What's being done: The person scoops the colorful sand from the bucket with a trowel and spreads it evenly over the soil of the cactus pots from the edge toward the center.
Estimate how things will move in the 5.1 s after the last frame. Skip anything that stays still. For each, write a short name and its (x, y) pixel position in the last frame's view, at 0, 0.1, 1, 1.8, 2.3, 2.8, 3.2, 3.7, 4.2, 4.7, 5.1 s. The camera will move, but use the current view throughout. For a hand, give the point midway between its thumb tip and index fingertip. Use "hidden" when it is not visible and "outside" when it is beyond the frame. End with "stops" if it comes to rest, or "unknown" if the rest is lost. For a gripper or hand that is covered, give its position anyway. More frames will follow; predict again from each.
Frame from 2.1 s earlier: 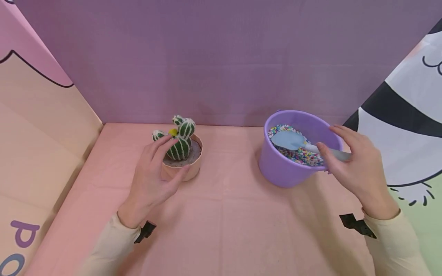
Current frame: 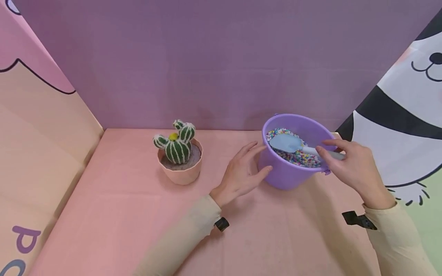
light blue plastic trowel: (298, 146) (298, 146) (300, 147) (309, 153) (298, 150) (304, 149) (310, 145) (313, 143) (311, 144) (303, 146) (298, 144)
left hand: (275, 156) (276, 155) (282, 152) (282, 151) (282, 153) (282, 152) (282, 152) (282, 152) (281, 151) (268, 150) (257, 152)
right hand: (325, 146) (325, 148) (320, 151) (328, 155) (317, 153) (325, 153) (336, 153) (339, 152) (338, 153) (329, 154) (324, 152)

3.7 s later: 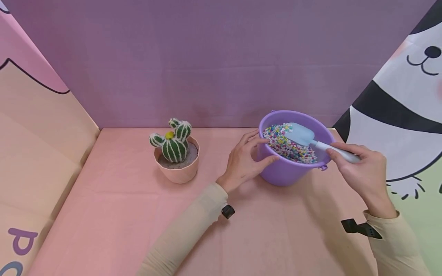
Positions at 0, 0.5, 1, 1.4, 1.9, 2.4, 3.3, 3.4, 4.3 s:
light blue plastic trowel: (309, 140) (308, 141) (300, 143) (295, 141) (282, 141) (266, 143) (240, 144) (236, 144) (220, 146)
left hand: (279, 149) (277, 148) (264, 148) (254, 149) (238, 154) (204, 158) (173, 161) stops
right hand: (335, 148) (334, 148) (325, 150) (320, 149) (308, 148) (293, 148) (265, 147) (261, 148) (242, 148)

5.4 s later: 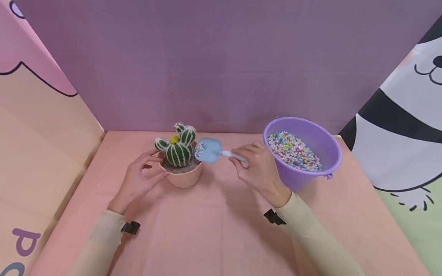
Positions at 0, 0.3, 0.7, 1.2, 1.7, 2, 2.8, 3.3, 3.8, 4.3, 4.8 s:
light blue plastic trowel: (217, 152) (218, 151) (218, 150) (217, 150) (216, 149) (215, 148) (211, 147) (211, 147) (214, 148) (219, 149) (225, 148)
left hand: (177, 166) (176, 167) (177, 168) (178, 170) (180, 172) (177, 170) (180, 172) (176, 169) (177, 170) (167, 158) (161, 156)
right hand: (238, 155) (238, 154) (238, 155) (239, 154) (237, 154) (236, 153) (234, 151) (234, 151) (235, 153) (240, 153) (248, 153)

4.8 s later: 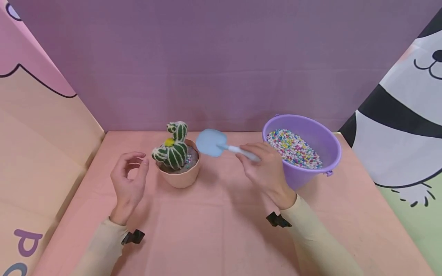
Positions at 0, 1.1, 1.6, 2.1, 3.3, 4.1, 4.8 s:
light blue plastic trowel: (222, 146) (249, 142) (263, 143) (272, 143) (290, 144) (306, 143) (319, 157)
left hand: (157, 156) (198, 169) (217, 174) (226, 174) (250, 171) (270, 161) (282, 154)
right hand: (246, 151) (274, 147) (289, 149) (297, 151) (314, 151) (330, 149) (339, 157)

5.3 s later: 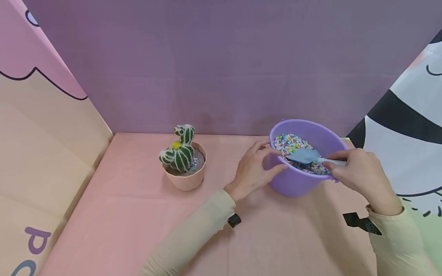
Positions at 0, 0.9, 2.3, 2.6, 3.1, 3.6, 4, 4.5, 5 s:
light blue plastic trowel: (313, 157) (307, 156) (321, 153) (321, 153) (319, 153) (316, 153) (308, 154) (300, 155) (290, 159)
left hand: (290, 160) (290, 160) (289, 159) (290, 160) (285, 158) (275, 159) (266, 162) (256, 164) (244, 170)
right hand: (329, 161) (321, 162) (344, 164) (344, 163) (344, 163) (341, 163) (333, 163) (324, 165) (315, 166)

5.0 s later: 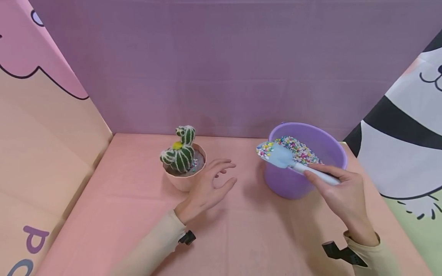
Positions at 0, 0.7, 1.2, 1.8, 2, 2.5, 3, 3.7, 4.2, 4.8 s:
light blue plastic trowel: (289, 161) (269, 163) (252, 163) (233, 162) (228, 162) (219, 161) (219, 159) (219, 156) stops
left hand: (244, 171) (221, 180) (192, 182) (173, 169) (174, 166) (175, 162) (177, 169) (179, 171) (180, 166) (181, 171)
right hand: (313, 168) (294, 169) (276, 170) (256, 168) (250, 166) (241, 164) (239, 163) stops

